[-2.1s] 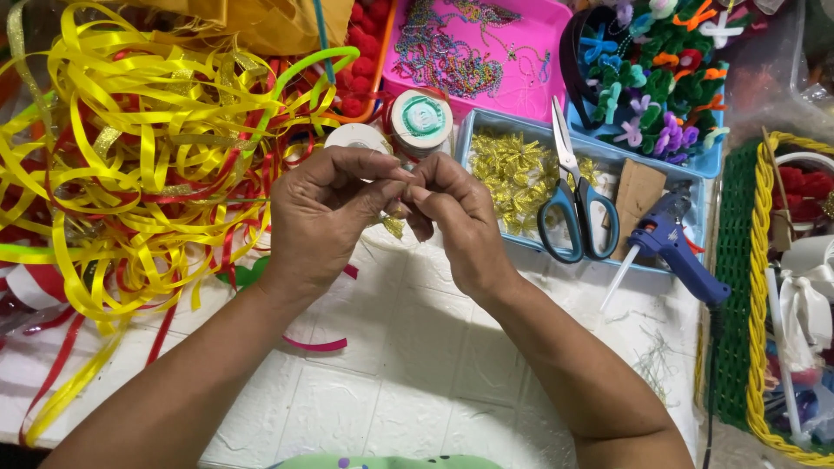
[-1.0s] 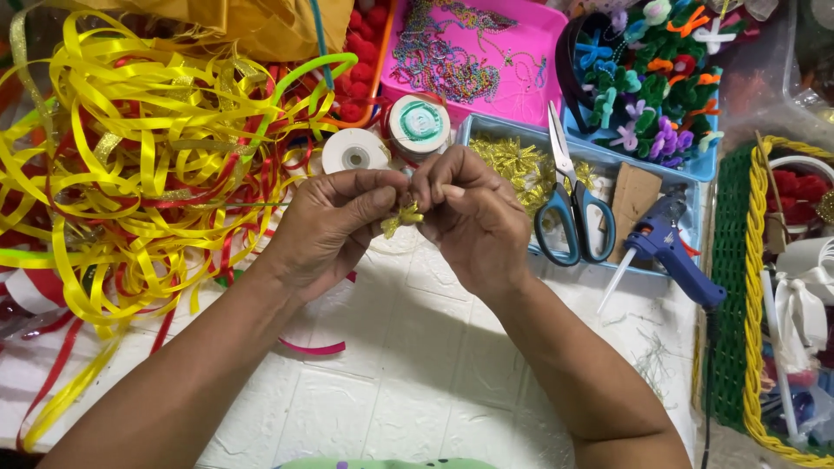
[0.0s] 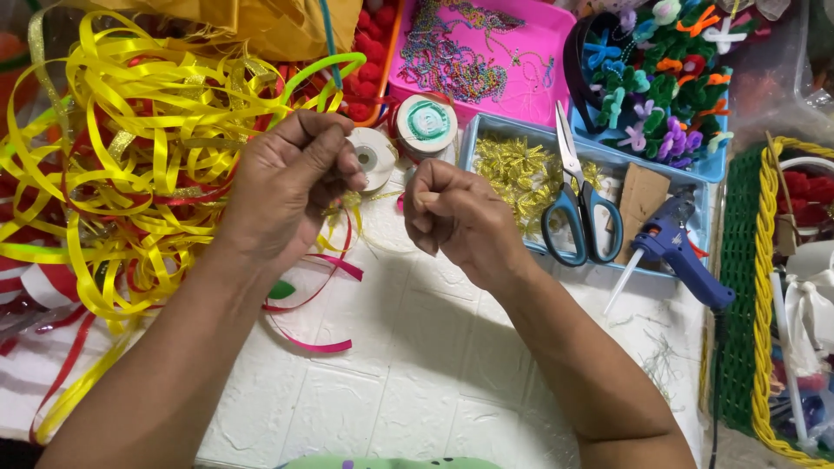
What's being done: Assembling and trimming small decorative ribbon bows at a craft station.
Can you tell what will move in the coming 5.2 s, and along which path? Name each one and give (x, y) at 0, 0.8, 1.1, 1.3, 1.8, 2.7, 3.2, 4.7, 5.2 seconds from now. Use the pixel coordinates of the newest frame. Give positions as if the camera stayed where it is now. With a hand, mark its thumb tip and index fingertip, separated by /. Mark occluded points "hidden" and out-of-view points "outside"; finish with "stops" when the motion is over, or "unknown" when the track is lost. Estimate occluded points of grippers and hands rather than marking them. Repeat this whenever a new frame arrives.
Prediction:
small gold ribbon bow: (349, 202) (397, 227) (422, 233) (438, 236) (420, 222) (397, 224) (387, 223) (373, 200) (364, 192)
blue and black scissors: (575, 193) (575, 193) (575, 193) (575, 193) (575, 193) (575, 193) (575, 193) (506, 234) (432, 310)
left hand: (342, 131)/(348, 126) (396, 185)/(409, 178) (430, 206)/(442, 194) (408, 180)/(422, 153) (419, 225)/(412, 211) (395, 225)/(394, 212) (394, 234)/(400, 213) (368, 205)/(367, 187) (359, 196)/(350, 177)
right hand: (427, 199)/(422, 203) (405, 196)/(405, 194) (408, 210)/(394, 182) (430, 211)/(438, 216) (432, 211)/(429, 215) (414, 232)/(403, 225) (430, 222)/(429, 238) (523, 296)/(518, 252) (457, 356)/(433, 373)

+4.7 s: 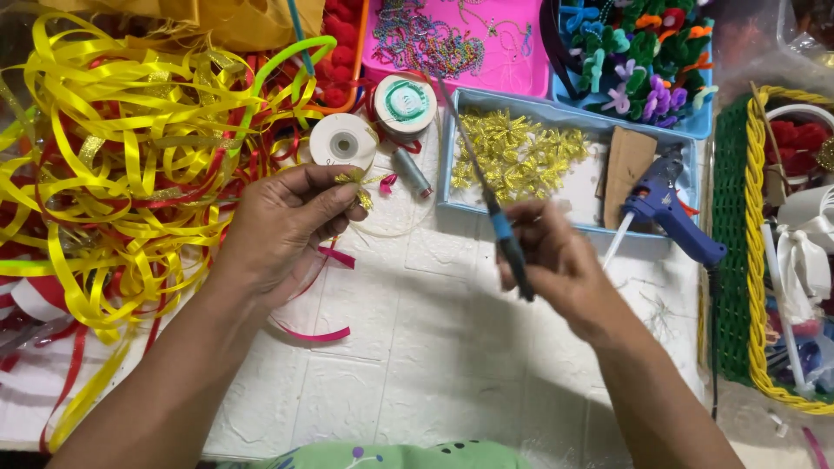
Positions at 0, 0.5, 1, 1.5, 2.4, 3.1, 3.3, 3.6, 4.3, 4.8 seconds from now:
small gold ribbon bow: (356, 186) (346, 179) (349, 182) (349, 183) (350, 182) (356, 180) (357, 179) (358, 181) (397, 139) (381, 142)
blue and black scissors: (493, 208) (424, 290) (421, 271) (420, 267) (427, 264) (570, 168) (574, 166) (574, 165) (575, 155) (490, 198)
left hand: (351, 192)/(349, 173) (342, 183)/(330, 165) (343, 186)/(333, 168) (343, 186)/(333, 170) (345, 187)/(333, 168) (353, 195)/(341, 155) (353, 195)/(341, 156) (354, 200)/(344, 154) (384, 155)/(370, 108) (365, 156)/(351, 89)
right hand: (514, 269)/(505, 225) (452, 333)/(432, 352) (442, 309)/(428, 322) (434, 307)/(435, 322) (449, 304)/(441, 319) (575, 198)/(595, 192) (572, 203)/(594, 195) (569, 202)/(595, 191) (587, 198)/(594, 184) (524, 249)/(523, 225)

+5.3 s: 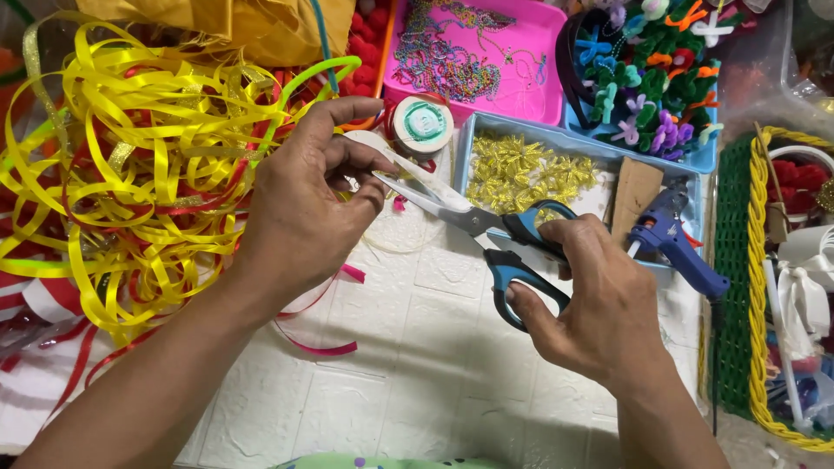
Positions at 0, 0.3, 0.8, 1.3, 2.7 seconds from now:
small gold ribbon bow: (390, 173) (392, 173) (392, 177) (393, 175) (423, 190)
blue and black scissors: (482, 224) (479, 224) (480, 225) (485, 232) (586, 195)
left hand: (372, 187)/(381, 111) (373, 189)/(382, 113) (382, 187)/(384, 104) (385, 186)/(382, 100) (407, 194)/(416, 179)
right hand: (515, 284)/(543, 237) (512, 276)/(535, 238) (513, 274)/(532, 246) (515, 279)/(532, 256) (589, 232)/(611, 218)

